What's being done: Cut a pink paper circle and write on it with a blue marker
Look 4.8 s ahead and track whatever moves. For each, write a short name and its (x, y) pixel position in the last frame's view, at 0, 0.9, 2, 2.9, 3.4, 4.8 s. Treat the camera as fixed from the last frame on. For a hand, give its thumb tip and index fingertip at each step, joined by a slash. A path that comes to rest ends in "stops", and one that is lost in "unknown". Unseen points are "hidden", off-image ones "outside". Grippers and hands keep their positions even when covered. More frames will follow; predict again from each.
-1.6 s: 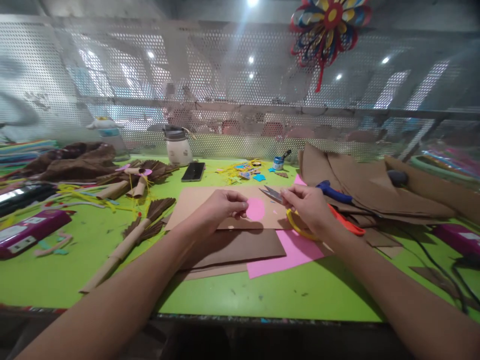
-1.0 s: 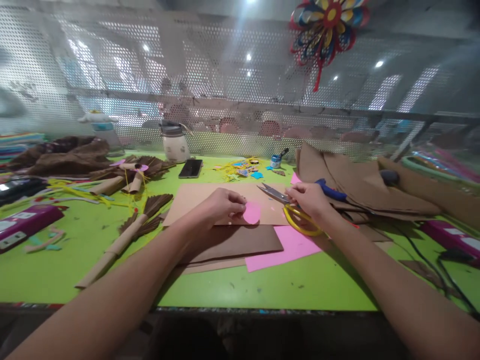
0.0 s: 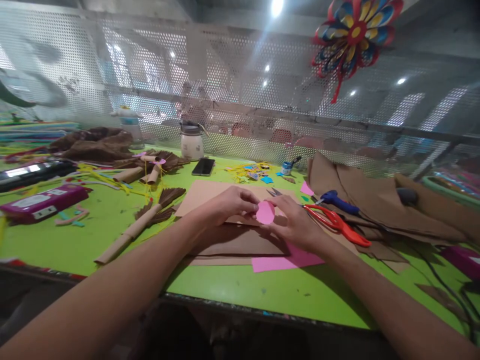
pink paper circle: (265, 212) (265, 213) (240, 217) (249, 217) (252, 217) (253, 213)
left hand: (261, 213)/(262, 211) (258, 213)/(257, 217) (241, 212)/(238, 211) (242, 219)/(239, 215) (248, 220)/(249, 215) (249, 227)/(250, 233)
right hand: (264, 224)/(263, 206) (263, 225)/(262, 206) (266, 220)/(262, 214) (260, 224)/(257, 217) (253, 233)/(250, 224) (250, 231)/(254, 228)

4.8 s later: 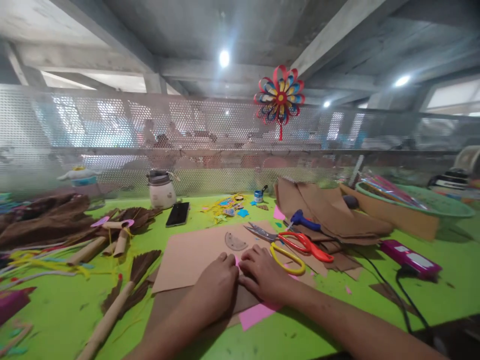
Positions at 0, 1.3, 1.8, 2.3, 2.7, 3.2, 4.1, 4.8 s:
small blue paint jar: (259, 196) (257, 195) (255, 239) (250, 235) (248, 231) stops
blue and black marker: (264, 189) (265, 185) (267, 230) (264, 226) (263, 223) (264, 223) (253, 234) (248, 241)
left hand: (237, 279)/(239, 284) (238, 290)/(239, 287) (243, 280)/(241, 284) (242, 286)/(239, 286) (243, 287)/(242, 284) (244, 286)/(245, 282) (246, 304)/(249, 294) (246, 304)/(250, 289)
right hand: (239, 284)/(242, 277) (255, 186)/(258, 184) (254, 248)/(251, 233) (255, 240)/(253, 225) (258, 224)/(260, 224) (258, 223)/(260, 226) (254, 226)/(259, 234) (248, 235)/(251, 240)

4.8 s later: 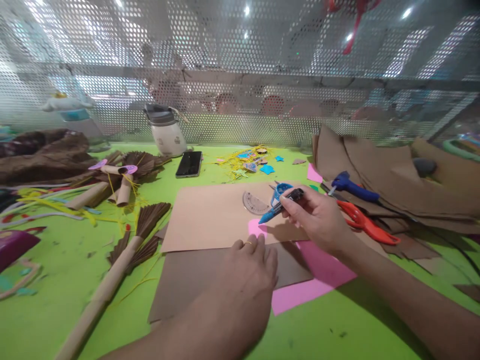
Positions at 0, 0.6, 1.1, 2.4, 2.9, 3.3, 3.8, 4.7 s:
right hand: (281, 199)/(282, 205) (277, 204)/(276, 207) (273, 206)/(273, 208) (273, 205)/(275, 210) (277, 202)/(279, 210) (273, 204)/(275, 209) (274, 203)/(277, 209) (280, 197)/(283, 205)

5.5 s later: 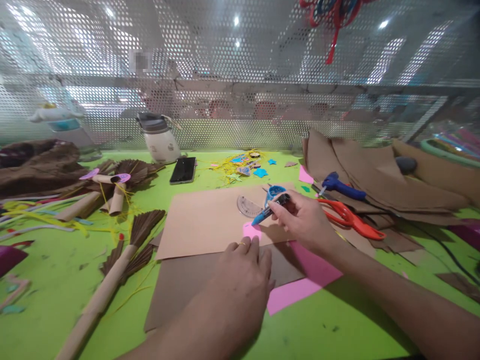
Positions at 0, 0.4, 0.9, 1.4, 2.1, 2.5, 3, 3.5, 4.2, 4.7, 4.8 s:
blue and black marker: (271, 210) (273, 209) (273, 209) (272, 209) (278, 204) (272, 209) (265, 214) (265, 214) (267, 213) (272, 207) (283, 197)
right hand: (269, 204)/(275, 213) (271, 201)/(277, 211) (272, 200)/(276, 209) (270, 203)/(276, 212) (277, 194)/(282, 205) (270, 202)/(274, 209) (265, 208)/(270, 216) (264, 207)/(269, 215) (266, 206)/(272, 215) (273, 200)/(277, 208) (285, 188)/(288, 199)

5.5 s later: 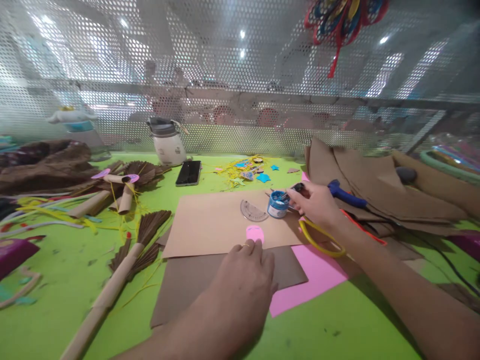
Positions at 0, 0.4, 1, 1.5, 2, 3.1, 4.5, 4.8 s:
blue and black marker: (292, 193) (300, 186) (292, 192) (303, 185) (304, 183) (271, 218) stops
right hand: (286, 190)/(290, 197) (302, 179)/(304, 184) (287, 191)/(291, 198) (305, 174)/(308, 184) (312, 175)/(311, 181) (273, 216)/(270, 218) stops

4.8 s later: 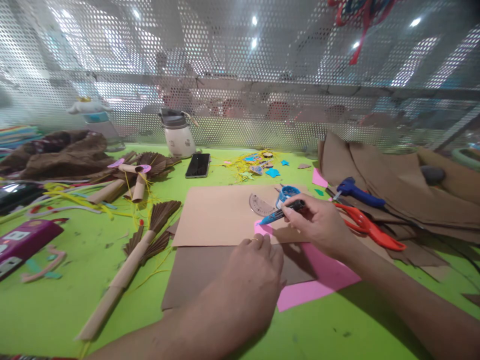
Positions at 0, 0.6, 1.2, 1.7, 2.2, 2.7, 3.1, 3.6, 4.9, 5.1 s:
blue and black marker: (282, 212) (287, 208) (286, 209) (285, 210) (286, 211) (287, 211) (290, 210) (292, 208) (286, 210) (286, 210)
right hand: (283, 210)/(282, 213) (288, 203)/(287, 207) (287, 205)/(287, 209) (286, 206)/(286, 214) (287, 206)/(289, 214) (288, 206)/(289, 211) (292, 205)/(294, 214) (293, 201)/(295, 211) (287, 207)/(288, 215) (287, 206)/(287, 213)

